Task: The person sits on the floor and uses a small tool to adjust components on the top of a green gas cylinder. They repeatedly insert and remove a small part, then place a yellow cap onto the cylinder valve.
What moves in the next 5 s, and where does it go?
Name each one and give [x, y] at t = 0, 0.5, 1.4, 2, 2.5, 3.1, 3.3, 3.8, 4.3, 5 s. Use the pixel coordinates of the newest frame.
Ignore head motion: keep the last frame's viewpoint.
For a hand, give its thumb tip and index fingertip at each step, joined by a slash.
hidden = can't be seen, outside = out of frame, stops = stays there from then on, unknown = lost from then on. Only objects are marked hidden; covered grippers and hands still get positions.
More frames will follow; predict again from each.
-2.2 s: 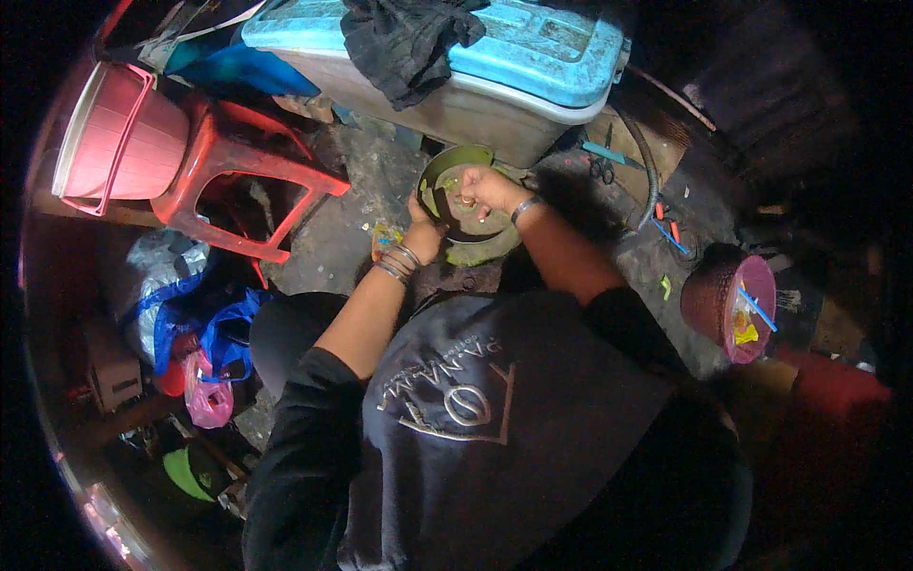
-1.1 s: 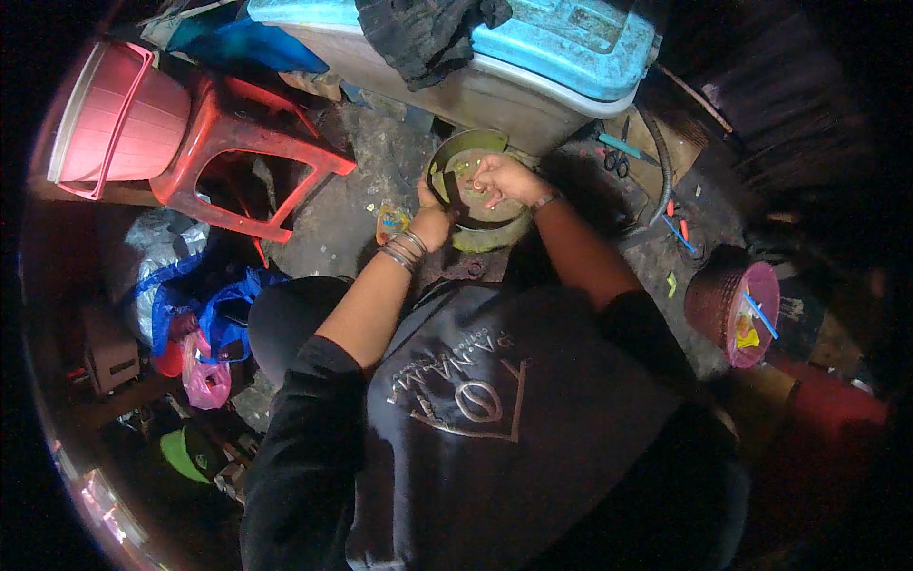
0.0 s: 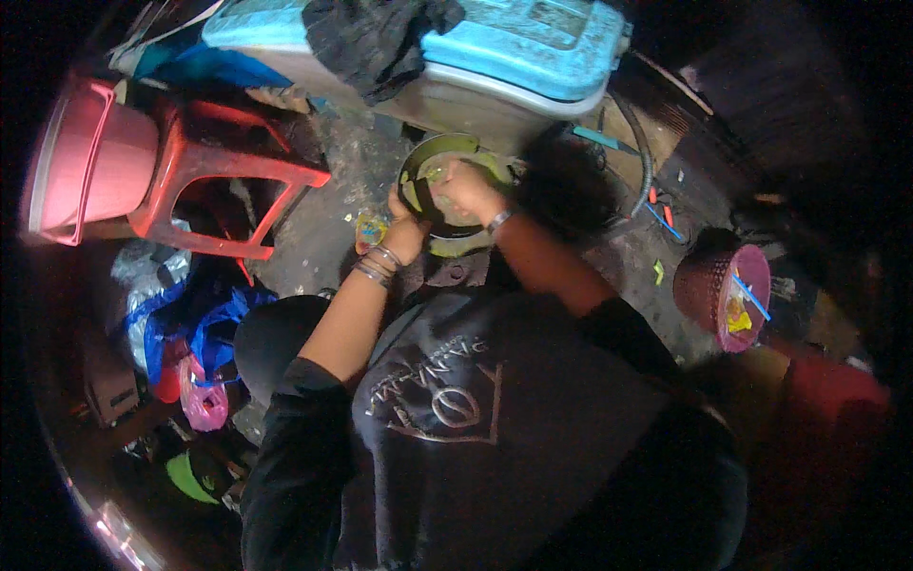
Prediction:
green gas cylinder: [456, 194] [456, 195] [454, 195] [455, 193] [452, 196] [438, 199] [446, 193] [454, 198] [443, 203] [453, 198]
gas regulator with hose: hidden hidden [531, 198] [471, 178] [457, 183] [442, 192] [448, 193] [455, 186] [441, 190] [452, 185]
left hand: [429, 218]/[393, 183] [425, 227]/[396, 188] [434, 228]/[398, 190] [433, 201]/[391, 171] [432, 191]/[429, 185] [428, 205]/[428, 184] [425, 193]/[428, 165] [435, 196]/[436, 172] [317, 194]/[290, 158] [460, 245]/[450, 230]
right hand: [439, 186]/[443, 181] [515, 182]/[515, 180] [518, 203]/[540, 193] [455, 164]/[468, 168] [450, 171]/[452, 168] [435, 184]/[446, 176] [425, 164]/[439, 167] [479, 141]/[475, 151] [398, 149]/[418, 159] [494, 189]/[507, 186]

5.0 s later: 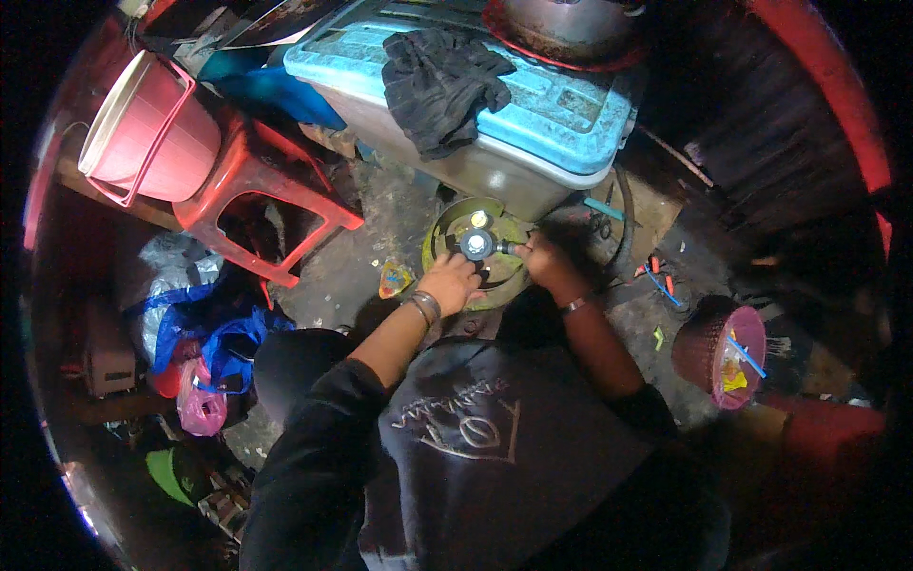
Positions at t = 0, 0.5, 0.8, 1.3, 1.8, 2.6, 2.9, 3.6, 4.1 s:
left hand: [480, 296]/[472, 283] [507, 293]/[506, 273] [507, 308]/[505, 290] [489, 249]/[465, 225] [451, 233]/[448, 236] [455, 233]/[452, 231] [457, 232]/[453, 231] [457, 234]/[452, 229] [456, 246]/[453, 226]
right hand: [514, 250]/[525, 248] [530, 267]/[541, 249] [527, 271]/[535, 254] [510, 246]/[525, 241] [474, 257]/[475, 235] [487, 228]/[506, 236] [478, 241]/[508, 237] [481, 258]/[501, 233] [473, 270]/[501, 243]

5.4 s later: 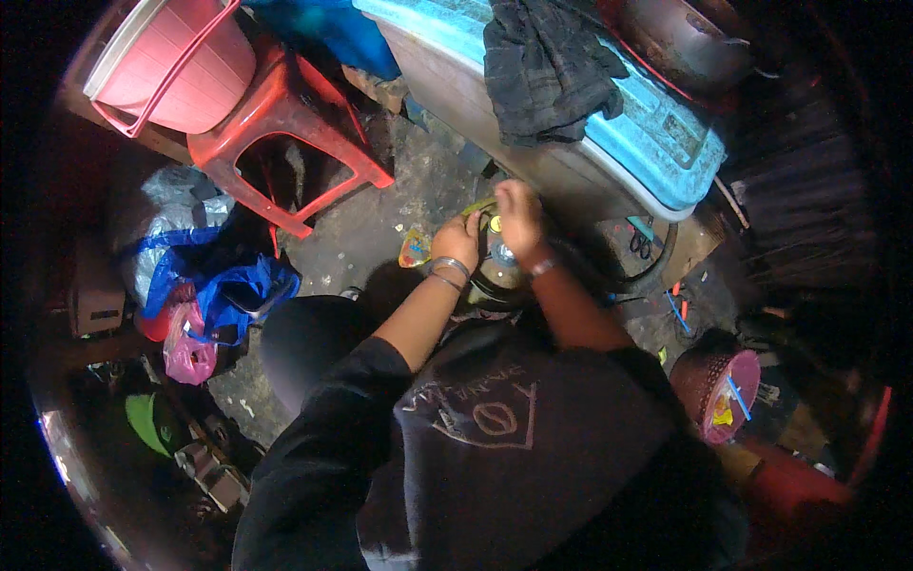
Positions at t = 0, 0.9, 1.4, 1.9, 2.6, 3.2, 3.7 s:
left hand: [475, 212]/[464, 228] [486, 218]/[477, 209] [524, 211]/[517, 174] [544, 227]/[531, 185] [398, 189]/[399, 193] [411, 203]/[418, 204] [419, 204]/[424, 204]
right hand: [498, 191]/[500, 190] [546, 250]/[551, 254] [533, 229]/[540, 226] [536, 243]/[547, 231] [526, 298]/[536, 294] [476, 256]/[497, 230] [472, 247]/[473, 236]

